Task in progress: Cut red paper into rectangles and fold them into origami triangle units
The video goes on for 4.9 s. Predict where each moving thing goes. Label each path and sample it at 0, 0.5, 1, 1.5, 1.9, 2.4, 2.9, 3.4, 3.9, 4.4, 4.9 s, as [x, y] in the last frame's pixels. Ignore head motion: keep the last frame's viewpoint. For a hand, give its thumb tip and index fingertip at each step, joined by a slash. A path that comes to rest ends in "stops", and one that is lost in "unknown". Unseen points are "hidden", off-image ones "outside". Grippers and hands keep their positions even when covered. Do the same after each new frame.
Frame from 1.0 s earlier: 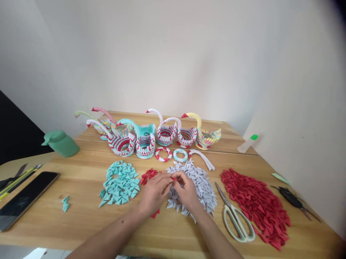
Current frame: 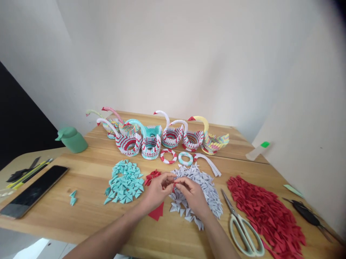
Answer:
left hand: [174, 186]/[177, 178] [172, 186]/[175, 175] [173, 186]/[178, 178] [172, 184]/[175, 175] [172, 179]/[173, 167] [176, 185]/[180, 182] [171, 180]/[173, 183] [174, 181]/[173, 188] [173, 182]/[173, 187] [175, 184]/[177, 190] [174, 185]/[175, 189]
right hand: [177, 184]/[174, 184] [177, 184]/[175, 183] [178, 182]/[176, 181] [178, 181]/[177, 179] [179, 183]/[176, 174] [179, 183]/[175, 174] [173, 185]/[173, 176] [177, 181]/[176, 182] [176, 183]/[175, 185] [180, 182]/[179, 181] [179, 182]/[178, 182]

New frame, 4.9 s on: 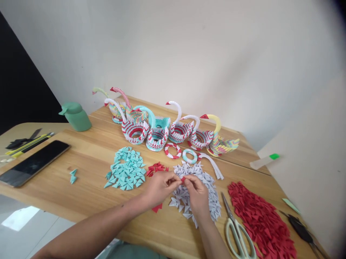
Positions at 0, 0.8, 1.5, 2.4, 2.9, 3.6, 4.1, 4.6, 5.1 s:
small folded red paper piece: [183, 180] [179, 177] [181, 177] [178, 178] [178, 179] [181, 179] [177, 173] stops
left hand: [180, 181]/[180, 186] [178, 179]/[177, 181] [177, 179]/[181, 179] [179, 173]/[177, 177] [178, 175]/[177, 180] [179, 179]/[180, 175] [177, 172]/[178, 171] stops
right hand: [184, 179]/[183, 179] [181, 180]/[179, 178] [184, 178]/[183, 178] [182, 179]/[178, 184] [181, 181]/[178, 188] [184, 182]/[181, 186] outside/[195, 257] [200, 196]/[196, 197] [181, 178]/[176, 180]

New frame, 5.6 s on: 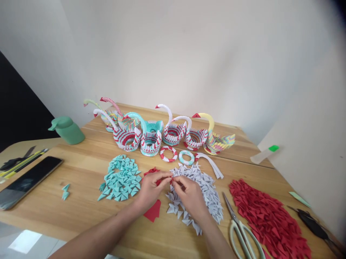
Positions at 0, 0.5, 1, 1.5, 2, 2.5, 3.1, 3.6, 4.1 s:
left hand: [170, 179]/[173, 175] [169, 178]/[172, 175] [170, 174]/[168, 175] [174, 182]/[172, 181] [175, 184]/[175, 189] [171, 177]/[169, 182] [168, 178]/[170, 176] stops
right hand: [175, 182]/[171, 185] [175, 182]/[171, 181] [173, 181]/[172, 176] [176, 180]/[173, 178] [177, 179]/[174, 178] [173, 181]/[171, 174] [173, 181]/[169, 174] [174, 180]/[171, 175] [173, 182]/[168, 174]

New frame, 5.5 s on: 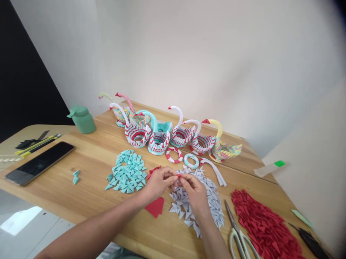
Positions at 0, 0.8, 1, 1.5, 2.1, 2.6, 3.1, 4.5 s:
left hand: [180, 177]/[177, 177] [179, 181]/[179, 185] [180, 181]/[178, 183] [178, 175]/[179, 176] [178, 178]/[178, 180] stops

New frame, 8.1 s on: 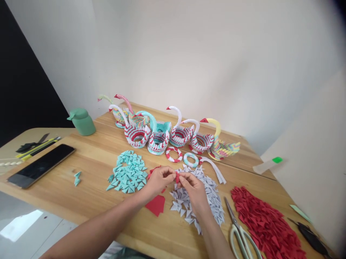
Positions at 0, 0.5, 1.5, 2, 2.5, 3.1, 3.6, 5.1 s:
right hand: [179, 177]/[178, 176] [178, 177]/[177, 177] [180, 177]/[178, 179] [178, 177]/[178, 179] [181, 176]/[180, 179] [180, 177]/[179, 179] [181, 176]/[182, 178] [180, 179]/[177, 184]

